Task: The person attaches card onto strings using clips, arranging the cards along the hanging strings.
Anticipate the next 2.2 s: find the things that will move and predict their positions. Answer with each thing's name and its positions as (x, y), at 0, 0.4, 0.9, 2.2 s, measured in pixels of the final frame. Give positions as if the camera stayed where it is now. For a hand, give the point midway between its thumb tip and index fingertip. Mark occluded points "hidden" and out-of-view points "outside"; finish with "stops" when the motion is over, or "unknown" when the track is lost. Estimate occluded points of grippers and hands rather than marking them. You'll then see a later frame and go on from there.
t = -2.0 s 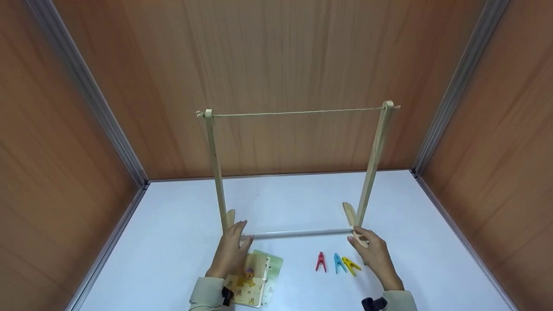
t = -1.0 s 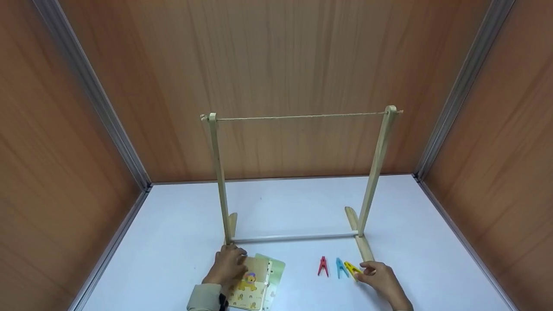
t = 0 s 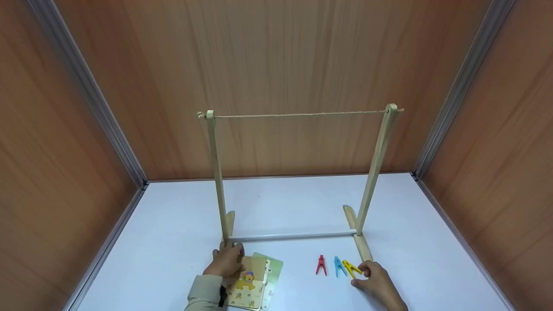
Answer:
yellow cartoon bear card: (248, 282) (248, 281) (248, 279) (267, 264)
yellow clothespin: (351, 269) (351, 268) (355, 268) (357, 252)
left hand: (241, 263) (241, 262) (240, 259) (250, 241)
right hand: (352, 277) (353, 276) (356, 270) (357, 246)

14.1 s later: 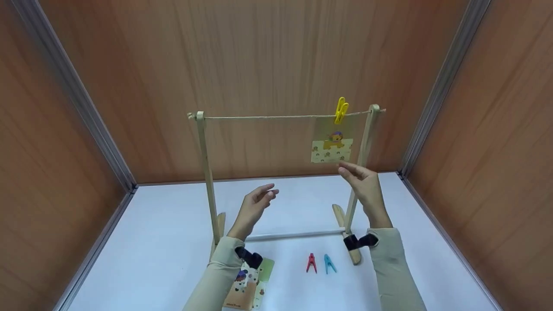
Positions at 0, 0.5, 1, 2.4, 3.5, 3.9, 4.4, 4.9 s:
left hand: (270, 189) (257, 213) (249, 231) (239, 261) stops
right hand: (336, 166) (332, 193) (330, 216) (329, 257) (323, 265) stops

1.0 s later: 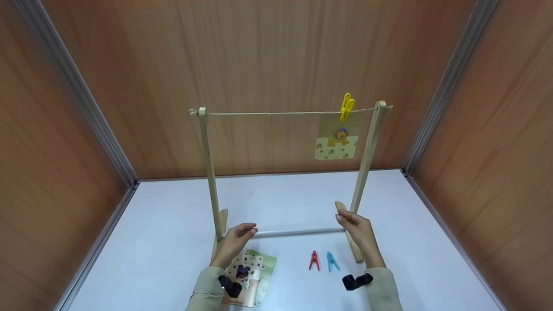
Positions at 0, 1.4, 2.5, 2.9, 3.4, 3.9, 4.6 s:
left hand: (252, 228) (241, 258) stops
right hand: (334, 214) (332, 254) (326, 262) stops

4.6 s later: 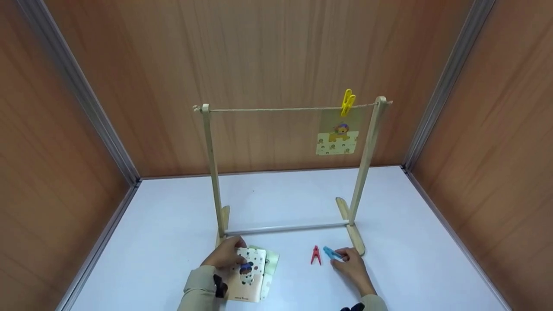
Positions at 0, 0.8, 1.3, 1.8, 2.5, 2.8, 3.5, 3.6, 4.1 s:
spotted white and tan card: (247, 274) (255, 267) (261, 253) (268, 235) (279, 213) (283, 209) (287, 190) (288, 189) (291, 180)
blue clothespin: (333, 253) (333, 252) (333, 253) (334, 242) (329, 219) (327, 210) (324, 188) (324, 185) (323, 173)
left hand: (242, 256) (245, 245) (246, 233) (251, 219) (263, 197) (268, 190) (272, 174) (272, 172) (273, 164)
right hand: (330, 258) (332, 254) (333, 249) (334, 237) (330, 213) (328, 205) (325, 183) (326, 180) (326, 168)

